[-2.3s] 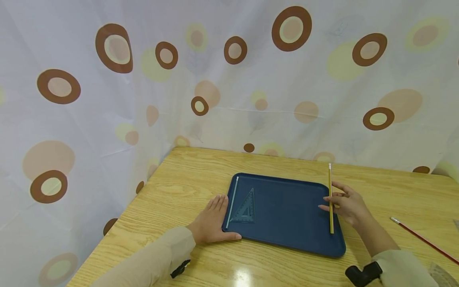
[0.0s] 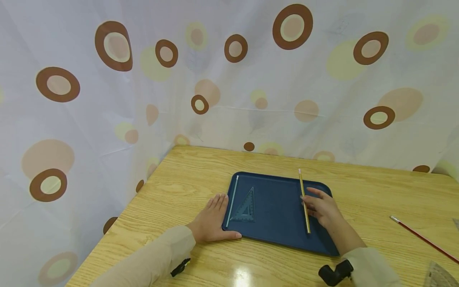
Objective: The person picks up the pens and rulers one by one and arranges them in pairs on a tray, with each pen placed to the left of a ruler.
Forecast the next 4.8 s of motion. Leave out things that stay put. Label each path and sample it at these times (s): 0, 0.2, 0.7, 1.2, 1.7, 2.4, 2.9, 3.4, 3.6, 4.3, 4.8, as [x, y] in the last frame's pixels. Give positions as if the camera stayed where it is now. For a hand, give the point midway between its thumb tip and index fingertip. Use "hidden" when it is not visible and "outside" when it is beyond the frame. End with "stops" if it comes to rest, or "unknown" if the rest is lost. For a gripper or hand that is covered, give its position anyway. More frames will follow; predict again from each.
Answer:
yellow pencil: [304, 201] [302, 201] [299, 200] [295, 200] [289, 200] [282, 202] [277, 203] [271, 204] [270, 204] [264, 204] [261, 205]
right hand: [307, 191] [305, 191] [302, 189] [297, 189] [293, 190] [286, 191] [282, 192] [277, 194] [275, 193] [270, 195] [267, 196]

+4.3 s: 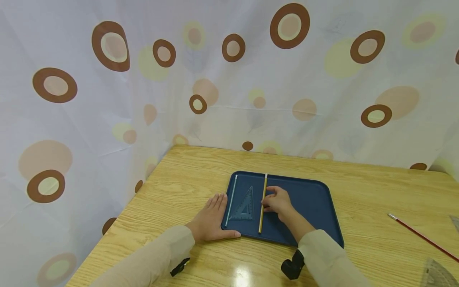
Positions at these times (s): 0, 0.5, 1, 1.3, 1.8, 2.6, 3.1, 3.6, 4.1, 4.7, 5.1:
right hand: [269, 194] [266, 195] [266, 195] [266, 196] [265, 197] [266, 197] [265, 196] [266, 194] [271, 192] [274, 192] [280, 193]

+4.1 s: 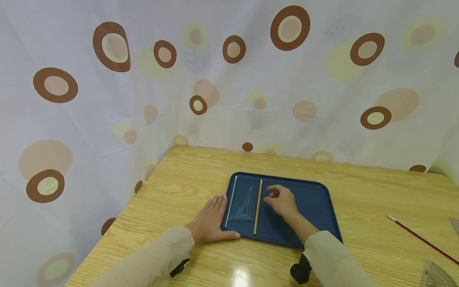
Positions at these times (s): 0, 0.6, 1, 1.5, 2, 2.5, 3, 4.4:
right hand: [270, 193] [274, 193] [280, 194] [291, 195] [302, 195] [313, 195] [326, 194] [351, 196]

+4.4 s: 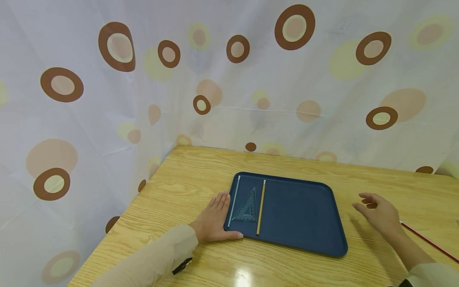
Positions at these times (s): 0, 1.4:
right hand: [356, 197] [387, 202]

